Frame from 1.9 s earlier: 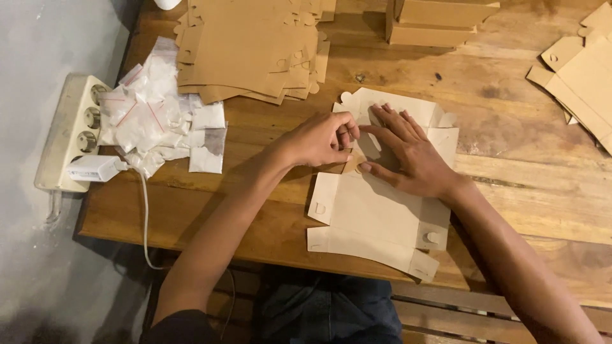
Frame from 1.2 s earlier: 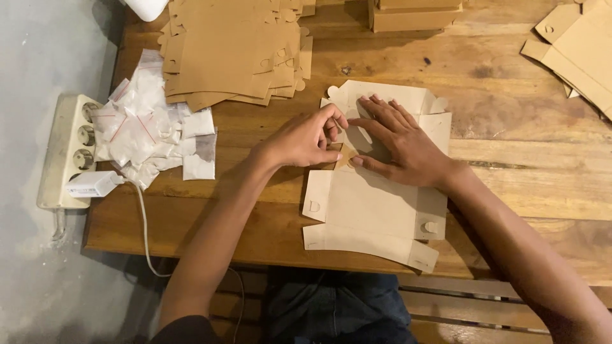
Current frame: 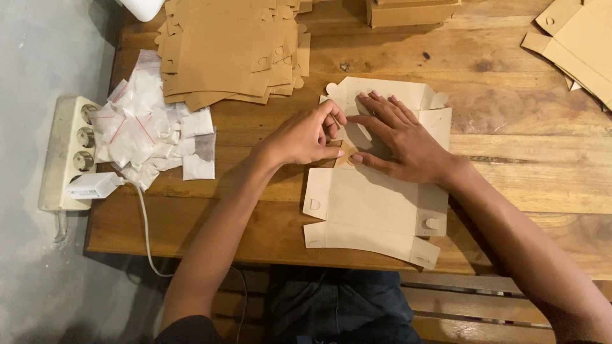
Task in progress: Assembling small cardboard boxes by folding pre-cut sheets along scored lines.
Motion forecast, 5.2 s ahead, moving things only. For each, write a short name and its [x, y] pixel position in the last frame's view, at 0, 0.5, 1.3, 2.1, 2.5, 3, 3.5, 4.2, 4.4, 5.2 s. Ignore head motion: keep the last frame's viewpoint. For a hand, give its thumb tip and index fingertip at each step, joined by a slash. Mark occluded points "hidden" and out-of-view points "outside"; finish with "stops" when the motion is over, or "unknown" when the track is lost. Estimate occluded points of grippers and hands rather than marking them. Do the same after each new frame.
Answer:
flat die-cut cardboard box sheet: [378, 171] [377, 171] [377, 171] [378, 171] [377, 173] [381, 169] [393, 131] [368, 138] [377, 135] [368, 140]
left hand: [339, 156]/[342, 126] [341, 149]/[342, 123] [340, 147]/[342, 124] [335, 163]/[341, 130] [338, 154]/[341, 129] [330, 153]/[341, 143] [320, 98]/[330, 94] [342, 126]/[328, 124] [363, 135]/[347, 119] [378, 159]/[361, 116]
right hand: [353, 161]/[348, 119] [354, 161]/[348, 120] [354, 160]/[348, 120] [356, 159]/[351, 121] [404, 118]/[391, 107] [437, 164]/[419, 152] [466, 100]/[461, 88] [424, 125]/[416, 136] [413, 138]/[403, 129] [399, 165]/[396, 134]

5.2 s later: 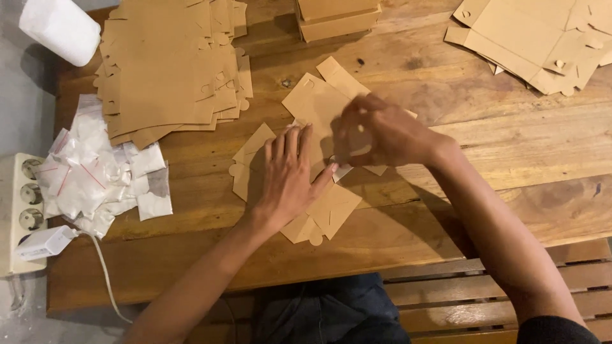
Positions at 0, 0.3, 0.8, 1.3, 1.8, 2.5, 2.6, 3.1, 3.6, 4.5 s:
left hand: [333, 168]/[310, 129] [337, 168]/[310, 127] [338, 167]/[307, 130] [338, 161]/[309, 130] [339, 160]/[313, 125] [338, 162]/[313, 134] [337, 162]/[313, 135] [337, 164]/[312, 133] [337, 164]/[312, 141] [333, 165]/[313, 139]
right hand: [353, 171]/[346, 141] [343, 175]/[347, 86] [326, 189]/[325, 94] [358, 167]/[360, 74] [350, 173]/[330, 92] [362, 166]/[347, 91] [361, 169]/[349, 91] [325, 188]/[315, 110] [348, 179]/[338, 96] [337, 183]/[335, 96]

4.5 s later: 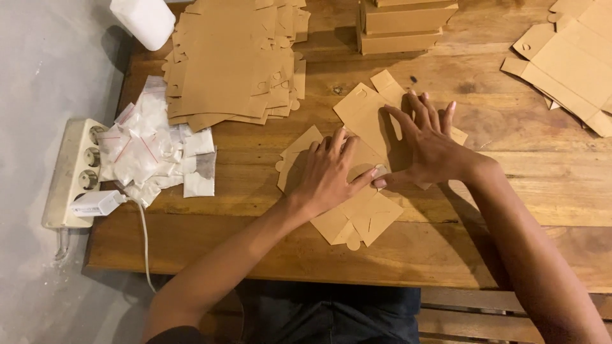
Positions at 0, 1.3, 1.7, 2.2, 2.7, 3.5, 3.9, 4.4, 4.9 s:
right hand: [373, 191]/[383, 108] [388, 187]/[384, 100] [377, 191]/[373, 107] [400, 186]/[400, 98] [391, 185]/[399, 98] [376, 198]/[386, 114] [405, 183]/[404, 103] [387, 184]/[392, 102] [375, 190]/[366, 124]

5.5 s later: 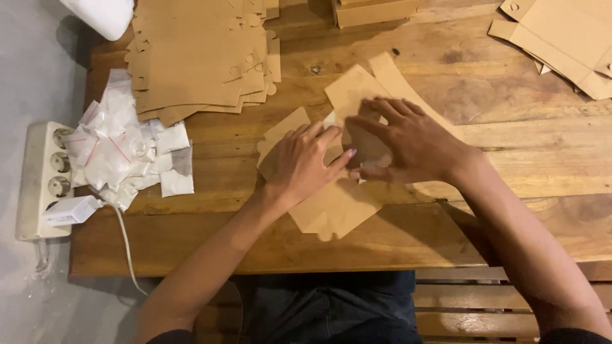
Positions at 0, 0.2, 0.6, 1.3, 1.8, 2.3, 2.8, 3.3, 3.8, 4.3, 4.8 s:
flat die-cut cardboard box sheet: [354, 150] [358, 166] [366, 176] stops
left hand: [353, 153]/[340, 130] [353, 161]/[351, 151] [361, 170]/[354, 170] [361, 172]/[355, 169] [364, 174]/[363, 169] [364, 172]/[364, 168] [363, 171]/[364, 167] [363, 169]/[366, 160] stops
right hand: [355, 179]/[345, 120] [371, 151]/[375, 123] [365, 144]/[365, 96] [344, 146]/[361, 85] [371, 145]/[387, 74] [354, 151]/[375, 70] [353, 149]/[374, 73] [371, 143]/[389, 69] [363, 146]/[375, 76] [357, 146]/[372, 75] [378, 138]/[382, 70]

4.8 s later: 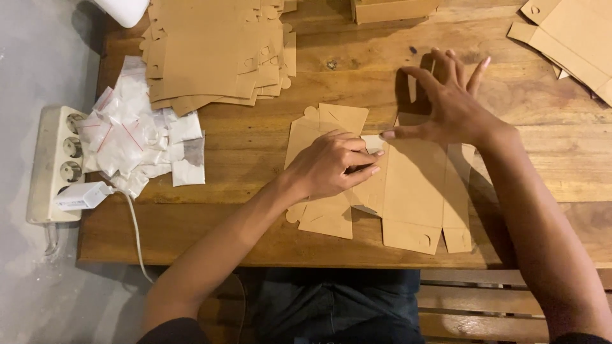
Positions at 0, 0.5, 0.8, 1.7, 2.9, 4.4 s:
left hand: [377, 166]/[380, 159] [377, 166]/[379, 163] [378, 167]/[379, 164] [375, 168]/[378, 164] [376, 164]/[379, 164] [373, 200]/[374, 194]
right hand: [392, 136]/[398, 67] [370, 143]/[386, 74] [362, 141]/[382, 78] [364, 140]/[389, 105] [374, 146]/[387, 97] [419, 118]/[406, 79]

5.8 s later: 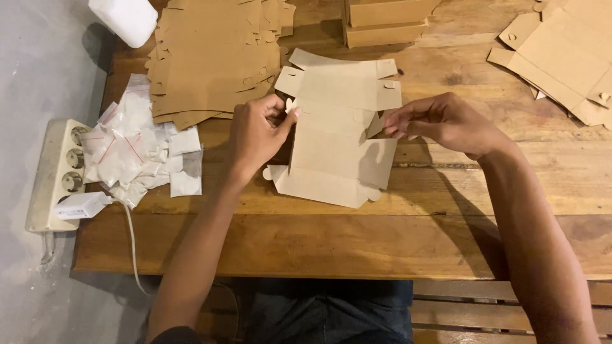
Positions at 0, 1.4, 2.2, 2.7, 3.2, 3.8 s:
flat die-cut cardboard box sheet: [334, 128] [335, 129] [335, 128] [342, 136] [350, 140] [364, 152]
left hand: [295, 112]/[287, 117] [353, 179]/[359, 130] [361, 171]/[359, 126] [356, 188]/[354, 163] [358, 184]/[362, 137] [360, 183]/[376, 151]
right hand: [399, 128]/[386, 124] [403, 136]/[416, 161] [396, 116]/[396, 137] [378, 135]/[379, 127] [393, 171]/[382, 148] [361, 204]/[368, 93]

